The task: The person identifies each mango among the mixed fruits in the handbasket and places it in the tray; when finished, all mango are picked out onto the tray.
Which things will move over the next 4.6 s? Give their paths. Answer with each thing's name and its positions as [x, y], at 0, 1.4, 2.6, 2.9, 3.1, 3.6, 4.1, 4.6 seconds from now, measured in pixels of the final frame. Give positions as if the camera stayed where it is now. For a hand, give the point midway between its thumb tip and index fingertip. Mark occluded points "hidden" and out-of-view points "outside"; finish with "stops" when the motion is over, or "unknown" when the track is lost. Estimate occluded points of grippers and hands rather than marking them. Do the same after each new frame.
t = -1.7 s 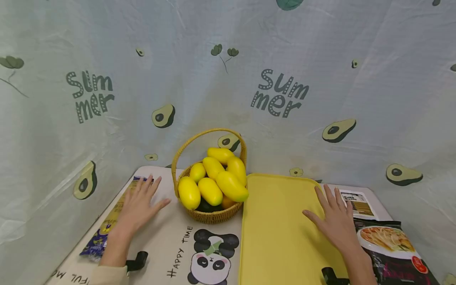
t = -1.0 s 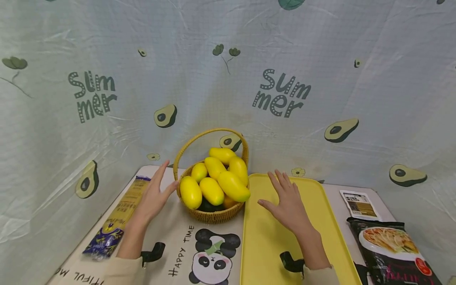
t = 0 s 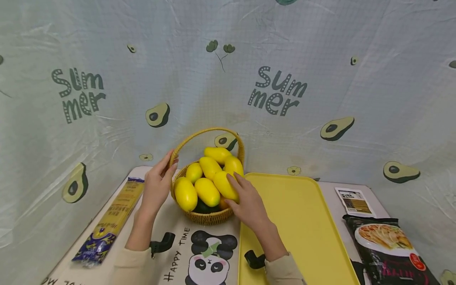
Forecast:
yellow mango with green tip: [227, 185] [260, 176] [252, 183] stops
right hand: [223, 188] [258, 176] [250, 185] [251, 184] [249, 181] [224, 181] [187, 194] [178, 196]

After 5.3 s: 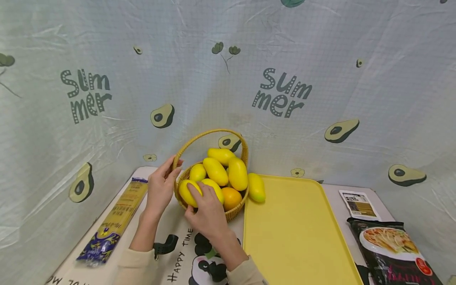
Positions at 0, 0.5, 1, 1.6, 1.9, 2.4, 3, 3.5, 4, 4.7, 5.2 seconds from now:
yellow mango: [190, 193] [200, 187] [231, 177] [264, 170] [273, 175] [276, 184] stops
right hand: [186, 195] [199, 187] [228, 178] [266, 172] [274, 175] [277, 183] [275, 186] [276, 186] [275, 186] [273, 180] [234, 181]

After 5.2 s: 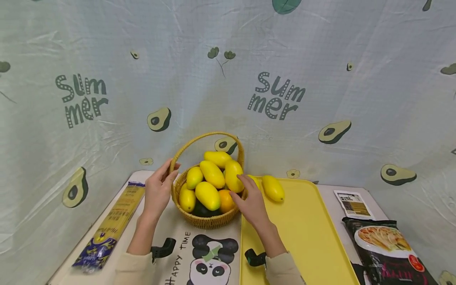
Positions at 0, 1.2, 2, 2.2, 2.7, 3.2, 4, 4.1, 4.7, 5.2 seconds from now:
yellow mango: [207, 196] [212, 189] [268, 169] [283, 169] [290, 175] [292, 184] [288, 188] [289, 188] [297, 187] [297, 187]
right hand: [231, 183] [211, 189] [268, 169] [282, 169] [291, 175] [293, 185] [291, 186] [292, 184] [273, 177] [240, 182]

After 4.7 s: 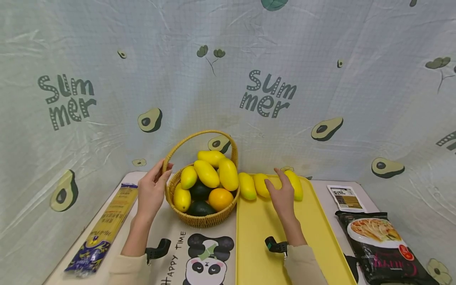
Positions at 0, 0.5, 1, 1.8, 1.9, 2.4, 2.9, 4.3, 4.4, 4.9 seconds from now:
yellow mango: [228, 174] [228, 174] [224, 175] [234, 168] [239, 167] [272, 166] [304, 173] [307, 186] stops
right hand: [267, 174] [234, 180] [224, 177] [235, 169] [240, 169] [272, 169] [305, 175] [309, 183] [308, 181] [279, 173]

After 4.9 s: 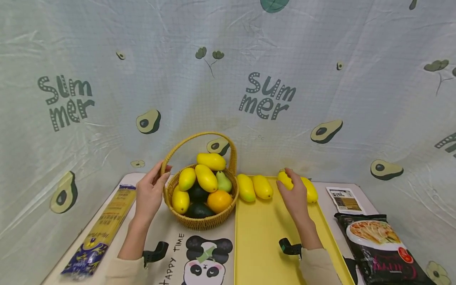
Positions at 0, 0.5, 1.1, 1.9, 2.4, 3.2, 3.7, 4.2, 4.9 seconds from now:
yellow mango: [207, 178] [207, 178] [207, 178] [206, 178] [216, 180] [245, 187] [253, 213] [246, 220] [244, 217]
right hand: [278, 175] [240, 181] [205, 183] [208, 178] [216, 180] [246, 188] [254, 212] [244, 223] [239, 220]

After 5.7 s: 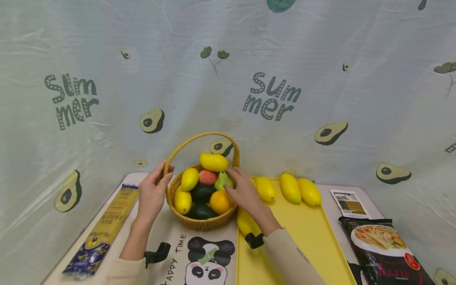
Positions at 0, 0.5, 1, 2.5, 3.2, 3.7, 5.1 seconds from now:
yellow mango: [214, 162] [212, 162] [209, 160] [212, 174] [255, 191] [270, 209] [267, 212]
right hand: [221, 177] [212, 163] [210, 161] [214, 174] [257, 193] [273, 208] [250, 203]

